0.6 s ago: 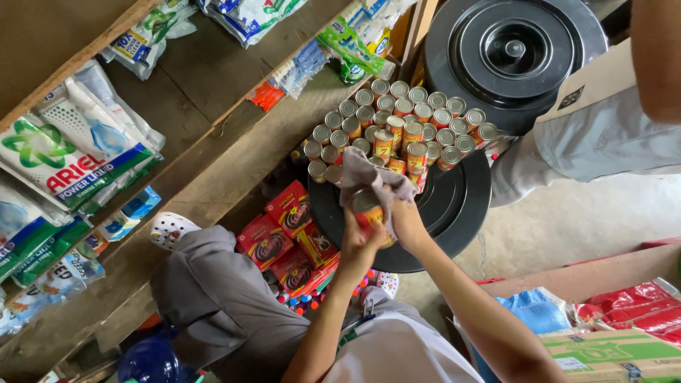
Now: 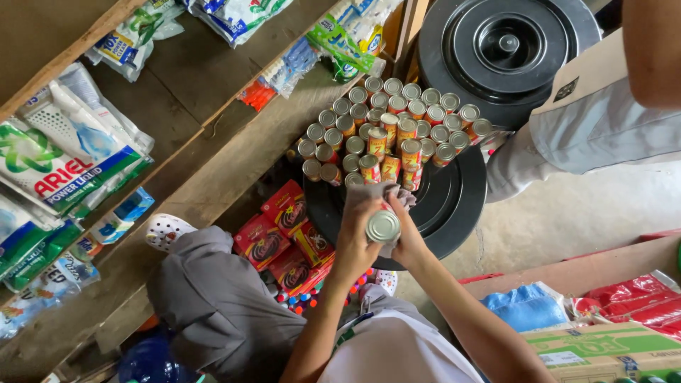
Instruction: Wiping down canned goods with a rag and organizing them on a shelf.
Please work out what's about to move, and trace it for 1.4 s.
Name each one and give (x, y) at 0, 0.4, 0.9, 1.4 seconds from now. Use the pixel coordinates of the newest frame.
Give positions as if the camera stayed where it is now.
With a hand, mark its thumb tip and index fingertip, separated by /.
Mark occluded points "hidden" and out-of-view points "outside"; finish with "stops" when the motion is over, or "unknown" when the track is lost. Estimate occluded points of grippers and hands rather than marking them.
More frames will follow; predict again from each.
orange-labeled tin can: (383, 226) (368, 222) (370, 235) (384, 248)
grey rag: (379, 196) (406, 211) (379, 213) (397, 215)
left hand: (388, 233)/(375, 201) (381, 237)/(359, 208) (377, 250)/(361, 220) (392, 262)/(373, 231)
right hand: (394, 199)/(376, 203) (394, 210)/(390, 211) (380, 216)/(370, 207) (389, 249)/(385, 217)

